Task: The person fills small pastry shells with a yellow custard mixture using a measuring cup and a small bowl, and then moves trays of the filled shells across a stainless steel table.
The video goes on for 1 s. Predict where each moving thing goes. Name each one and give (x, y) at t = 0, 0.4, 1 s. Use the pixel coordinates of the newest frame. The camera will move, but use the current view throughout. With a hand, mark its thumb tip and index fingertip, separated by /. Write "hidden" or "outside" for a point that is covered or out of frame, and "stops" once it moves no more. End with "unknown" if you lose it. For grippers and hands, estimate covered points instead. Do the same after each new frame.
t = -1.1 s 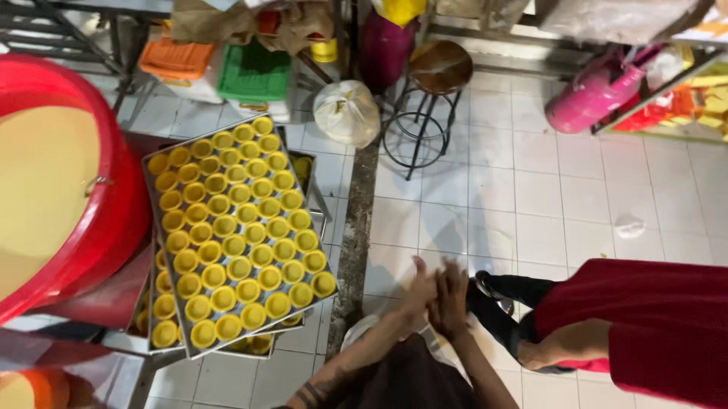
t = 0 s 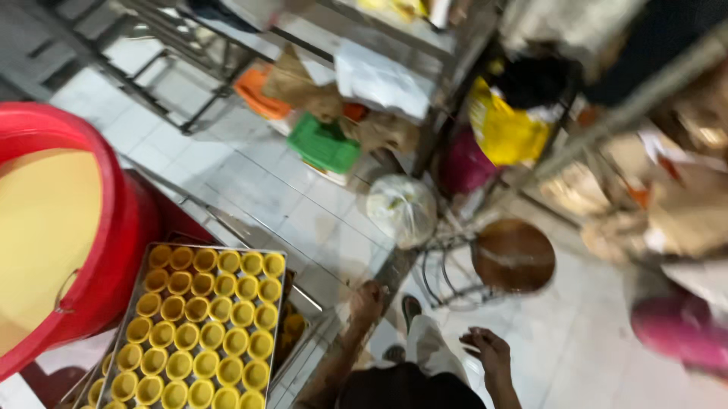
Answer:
left hand: (385, 285)/(380, 285) (352, 225)/(356, 204) (188, 93)/(221, 77)
right hand: (472, 327)/(468, 326) (402, 192)/(394, 183) (258, 110)/(254, 102)

